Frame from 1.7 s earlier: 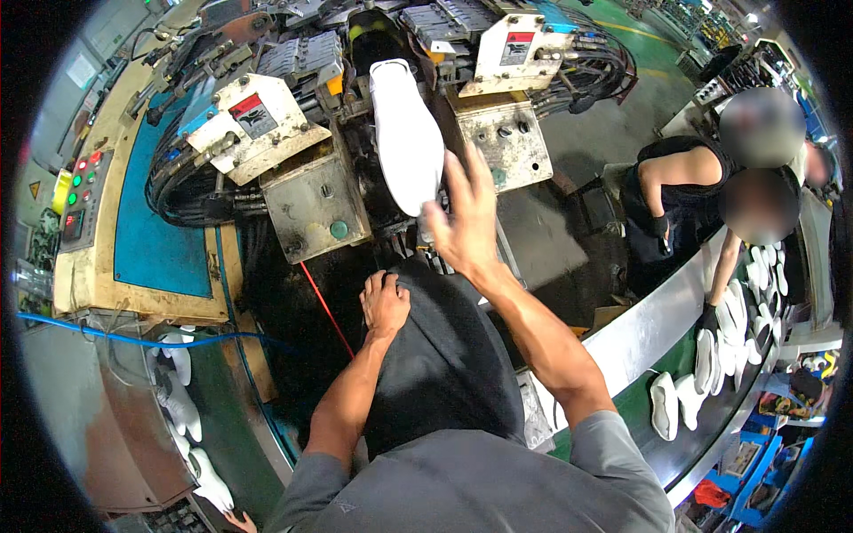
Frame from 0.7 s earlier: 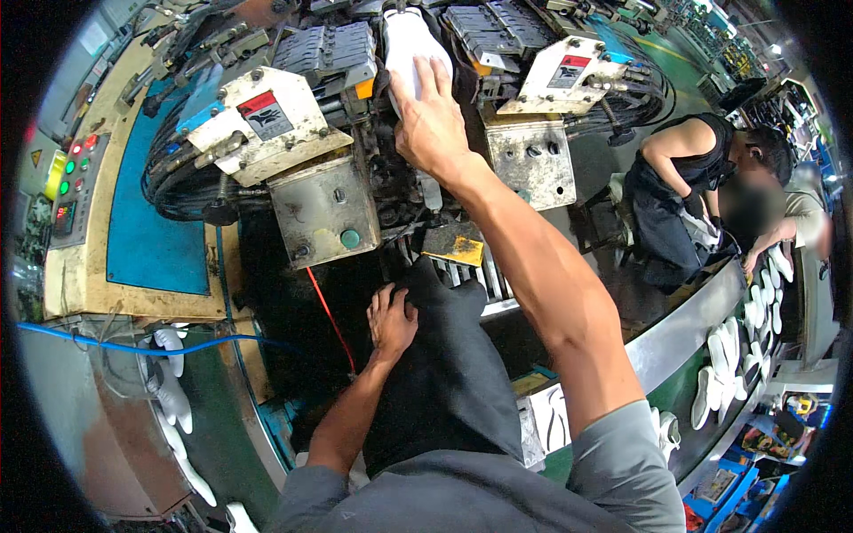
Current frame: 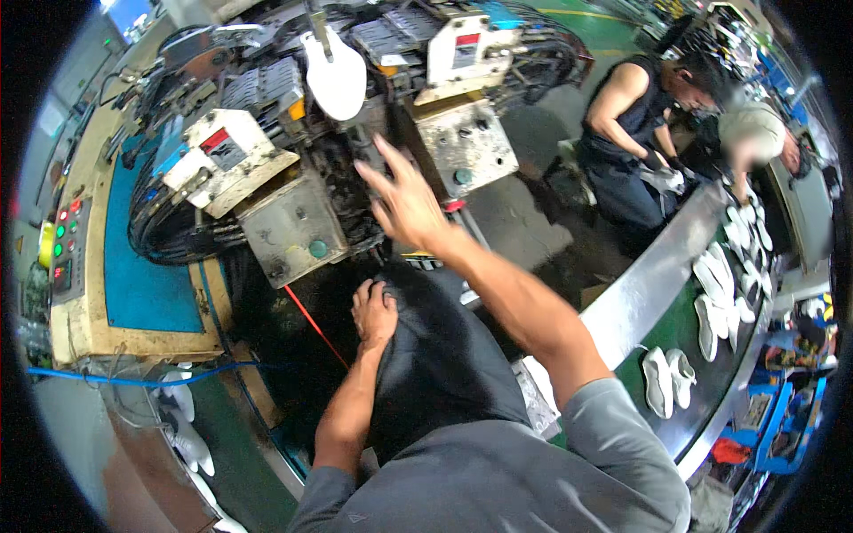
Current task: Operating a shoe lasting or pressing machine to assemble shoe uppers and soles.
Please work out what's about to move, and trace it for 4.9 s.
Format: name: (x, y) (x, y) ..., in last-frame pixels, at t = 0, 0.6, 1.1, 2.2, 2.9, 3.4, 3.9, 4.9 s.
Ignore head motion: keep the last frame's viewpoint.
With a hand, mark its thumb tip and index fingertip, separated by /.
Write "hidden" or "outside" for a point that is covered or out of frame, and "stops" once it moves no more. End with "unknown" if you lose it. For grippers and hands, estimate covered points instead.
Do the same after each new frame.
white lace-up shoe: (335, 77) (335, 77) (335, 77) (335, 77) (335, 77) (335, 77) (335, 77) (302, 295)
white lace-up shoe: (657, 382) (657, 382) (649, 384) (461, 363) (466, 361) (457, 355) (454, 350) (358, 125)
left hand: (388, 297)/(381, 283) (374, 289)/(367, 273) (391, 301)/(389, 288) (422, 301)/(420, 291) (428, 297)/(432, 289) (410, 294)/(407, 288) (412, 303)/(411, 289) (274, 314)/(298, 287)
right hand: (384, 202)/(368, 165) (605, 463)/(616, 469) (629, 390)/(654, 373) (464, 383)/(468, 334) (464, 404)/(445, 380) (471, 400)/(446, 376) (477, 400)/(452, 375) (379, 194)/(353, 152)

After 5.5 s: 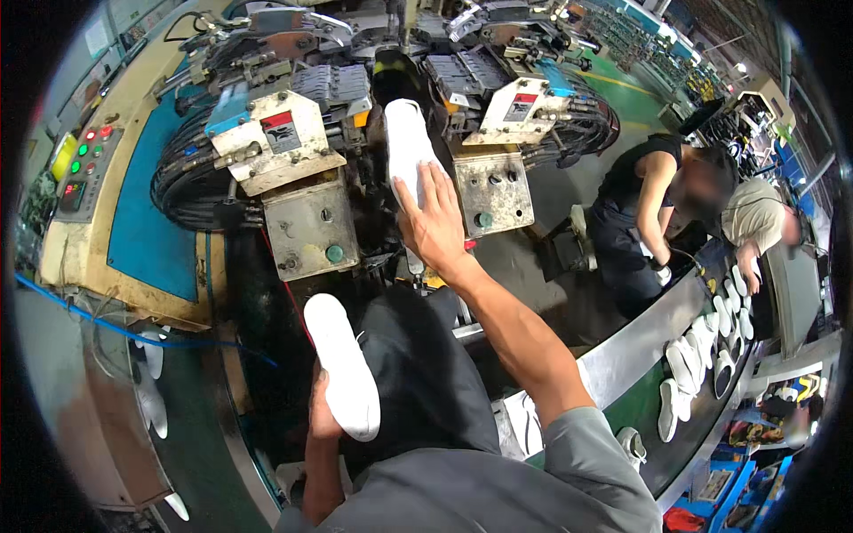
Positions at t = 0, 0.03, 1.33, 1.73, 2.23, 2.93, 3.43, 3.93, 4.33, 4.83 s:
white lace-up shoe: (343, 366) (345, 364) (314, 376) (209, 434) (210, 472) hidden hidden hidden hidden (176, 404)
white lace-up shoe: (412, 157) (411, 153) (411, 102) stops
white lace-up shoe: (632, 446) (632, 446) (632, 446) (632, 446) (632, 446) (632, 446) (632, 446) (611, 467) (590, 467) (495, 405)
left hand: (322, 372)/(336, 353) (325, 371)/(338, 353) (320, 383)/(307, 361) (242, 435)/(210, 434) (234, 485)/(222, 471) (340, 352)/(341, 342) (478, 400)/(486, 394) (477, 396)/(482, 392) (493, 394)/(500, 385) (487, 338)/(489, 320)
right hand: (409, 209)/(401, 176) (408, 206)/(400, 174) (435, 262)/(425, 236) (523, 359)/(520, 359) (501, 346)/(495, 345) (553, 400)/(552, 396) (587, 497)/(607, 499) (593, 468)/(611, 468) (579, 461)/(578, 461) (512, 387)/(480, 375)

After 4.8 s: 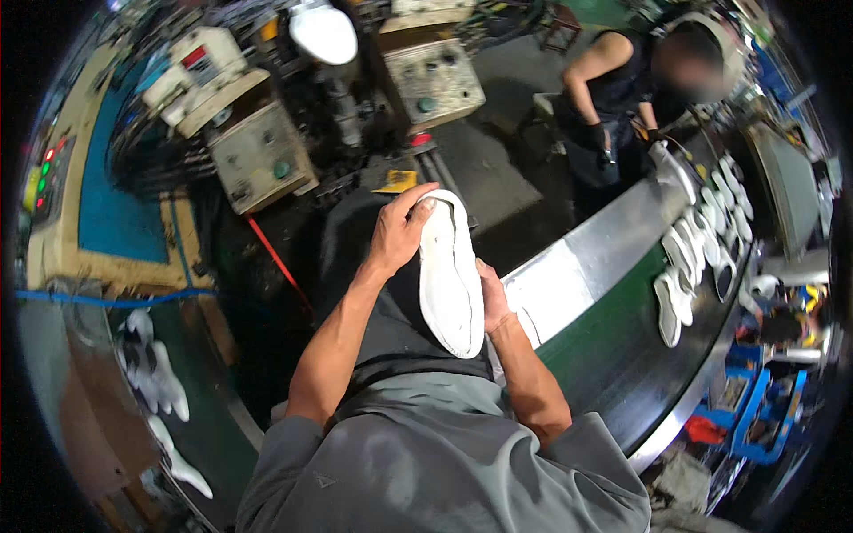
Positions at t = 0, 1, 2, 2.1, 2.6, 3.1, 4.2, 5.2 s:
white lace-up shoe: (323, 33) (323, 33) (323, 33) (323, 33) (323, 33) (323, 33) (274, 263) (353, 245)
white lace-up shoe: (450, 273) (426, 285) (426, 283) (424, 285) (414, 272) (421, 258) (318, 48) outside
left hand: (433, 205)/(434, 187) (391, 244)/(400, 217) (403, 236)/(409, 217) (381, 235)/(399, 222) (392, 235)/(381, 219) (390, 217)/(398, 203) (247, 281)/(290, 257) (342, 247)/(346, 242)
right hand: (479, 260)/(444, 256) (431, 233)/(427, 222) (445, 228)/(422, 224) (445, 230)/(423, 232) (423, 340)/(406, 294) (454, 327)/(427, 296) (337, 111)/(314, 73) (297, 30)/(287, 12)

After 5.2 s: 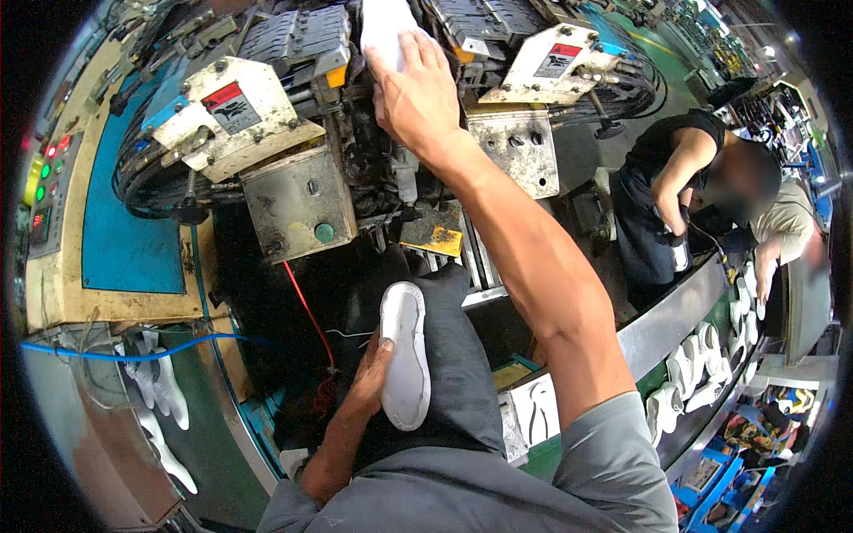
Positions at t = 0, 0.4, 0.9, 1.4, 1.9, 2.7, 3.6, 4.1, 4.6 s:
white lace-up shoe: (404, 354) (416, 347) (408, 349) (414, 353) (424, 355) (424, 354) (420, 360) (415, 361) (423, 362)
white lace-up shoe: (391, 33) (394, 77) hidden hidden hidden hidden hidden hidden (465, 226)
metal lasting pliers: (538, 412) (538, 412) (534, 403) (537, 399) (460, 344) (461, 338) (447, 315) (421, 276) (446, 335)
left hand: (389, 343)/(390, 326) (407, 338)/(392, 323) (409, 310)/(394, 300) (417, 324)/(412, 306) (435, 343)/(407, 302) (424, 318)/(413, 299) (420, 321)/(408, 296) (414, 327)/(403, 303) (434, 337)/(408, 304)
right hand: (382, 78)/(373, 47) (392, 120)/(382, 75) (529, 414)/(549, 402) (541, 388)/(525, 396) (460, 344)/(476, 344) (462, 342)/(477, 342) (438, 307)/(461, 306) (419, 301)/(436, 298) (436, 333)/(455, 329)

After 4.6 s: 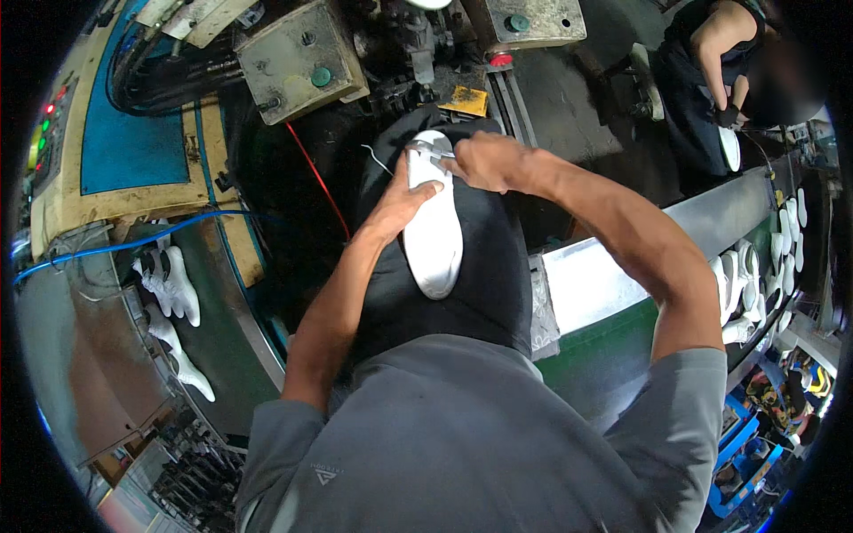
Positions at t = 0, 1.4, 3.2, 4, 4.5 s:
white lace-up shoe: (432, 216) (466, 227) (567, 281) (564, 278) (549, 274)
metal lasting pliers: (441, 153) (535, 186) (666, 304) (647, 286) (579, 267)
left hand: (438, 178)/(410, 147) (469, 213)/(450, 152) (556, 271)/(560, 249) (550, 268)/(554, 244) (548, 268)/(550, 247)
right hand: (436, 163)/(461, 162) (507, 182)/(502, 183) (648, 292)/(624, 290) (640, 277)/(618, 273) (581, 272)/(570, 287)

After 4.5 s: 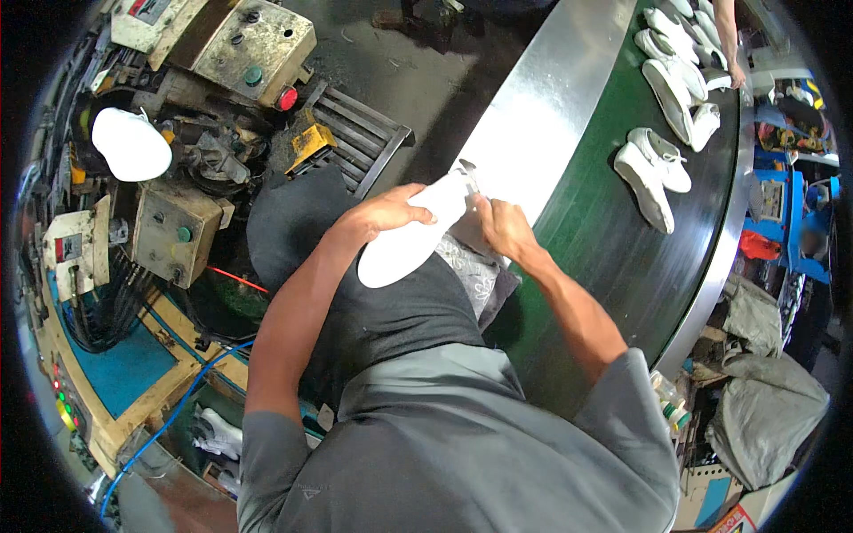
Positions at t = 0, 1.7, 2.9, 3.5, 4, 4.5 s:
white lace-up shoe: (414, 229) (179, 364) (248, 486) stops
white lace-up shoe: (131, 144) (131, 144) (131, 144) (110, 171) (309, 256) (309, 262)
metal lasting pliers: (475, 191) (443, 250) (443, 250) (499, 224) (361, 224) (236, 256)
left hand: (438, 218)/(438, 196) (255, 332)/(244, 286) (170, 284)/(161, 277) (118, 166)/(115, 146) (314, 253)/(283, 235) (314, 268)/(286, 245)
right hand: (480, 193)/(491, 212) (272, 335)/(252, 277) (325, 260)/(325, 256) (504, 235)/(514, 215) (414, 222)/(413, 199) (307, 200)/(303, 184)

